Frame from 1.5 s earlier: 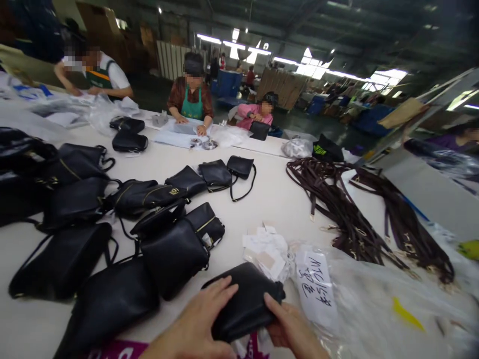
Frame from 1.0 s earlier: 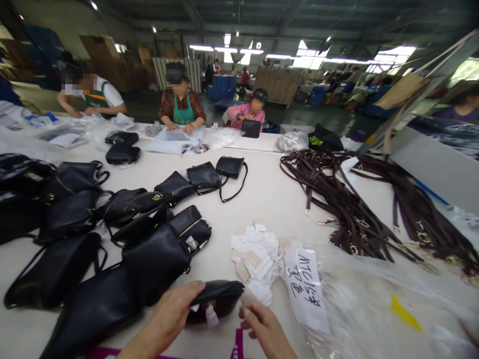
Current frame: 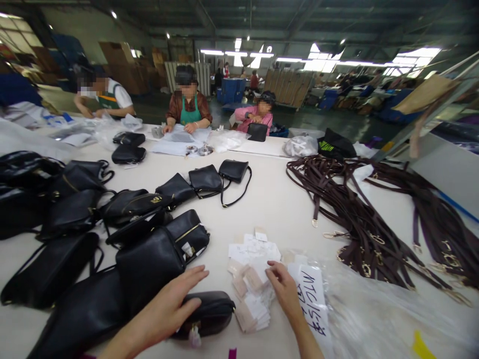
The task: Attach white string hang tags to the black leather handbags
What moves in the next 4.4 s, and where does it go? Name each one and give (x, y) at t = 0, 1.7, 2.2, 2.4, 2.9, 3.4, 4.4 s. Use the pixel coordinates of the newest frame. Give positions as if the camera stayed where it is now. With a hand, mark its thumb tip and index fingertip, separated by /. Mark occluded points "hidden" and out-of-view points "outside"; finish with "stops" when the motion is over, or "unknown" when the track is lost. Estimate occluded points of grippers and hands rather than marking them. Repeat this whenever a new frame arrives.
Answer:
black leather handbag: (202, 314) (202, 319) (202, 319) (206, 319) (197, 296) (196, 300) (208, 307)

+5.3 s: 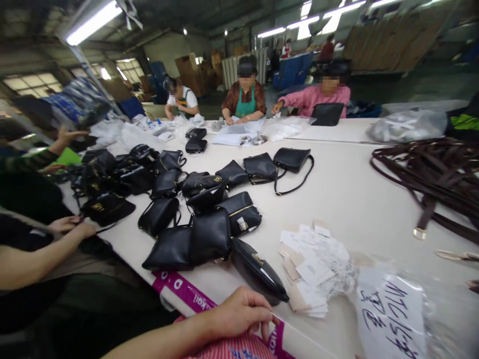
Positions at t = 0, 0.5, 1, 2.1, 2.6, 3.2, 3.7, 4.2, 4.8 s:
black leather handbag: (258, 271) (258, 271) (258, 271) (263, 262) (267, 261) (267, 259) (267, 260) (259, 263) (261, 265)
white string hang tag: (266, 330) (279, 335) (293, 340) hidden hidden hidden hidden hidden hidden
left hand: (275, 320)/(277, 331) (260, 337)/(263, 342) (277, 337)/(282, 349) (288, 294)/(294, 296) (291, 289)/(295, 300) (293, 290)/(294, 301) (291, 292)/(294, 303) (281, 286)/(295, 304) (281, 285)/(282, 293)

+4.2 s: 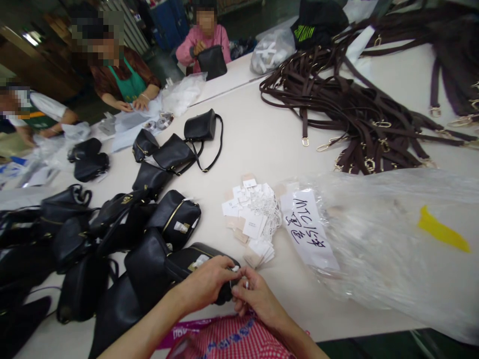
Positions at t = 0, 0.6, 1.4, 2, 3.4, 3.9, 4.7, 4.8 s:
white string hang tag: hidden hidden (243, 303) (237, 310) (238, 308) (238, 308) (236, 312) (236, 312)
left hand: (226, 279)/(243, 283) (223, 281)/(228, 286) (236, 302)/(247, 305) (237, 287)/(238, 298) (236, 291)/(239, 288) (234, 292)/(238, 288) (234, 287)/(235, 287) (235, 284)/(235, 287)
right hand: (231, 287)/(237, 282) (240, 290)/(237, 286) (242, 299)/(246, 258) (238, 290)/(242, 255) (241, 288)/(241, 290) (240, 288)/(241, 291) (238, 284)/(239, 291) (238, 283)/(239, 291)

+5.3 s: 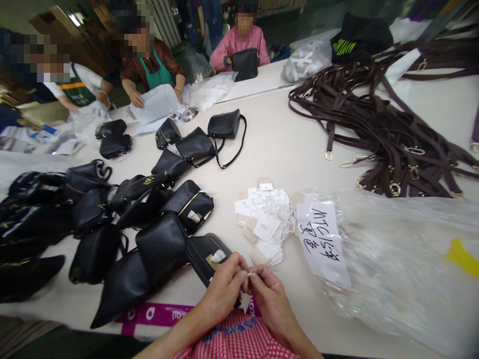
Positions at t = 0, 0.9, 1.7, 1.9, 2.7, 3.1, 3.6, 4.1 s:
left hand: (246, 274)/(247, 277) (244, 272)/(244, 274) (242, 273)/(247, 275) (240, 271)/(244, 277) (237, 268)/(241, 273) stops
right hand: (251, 273)/(249, 281) (249, 272)/(247, 277) (247, 269)/(245, 272) (246, 269)/(245, 272) stops

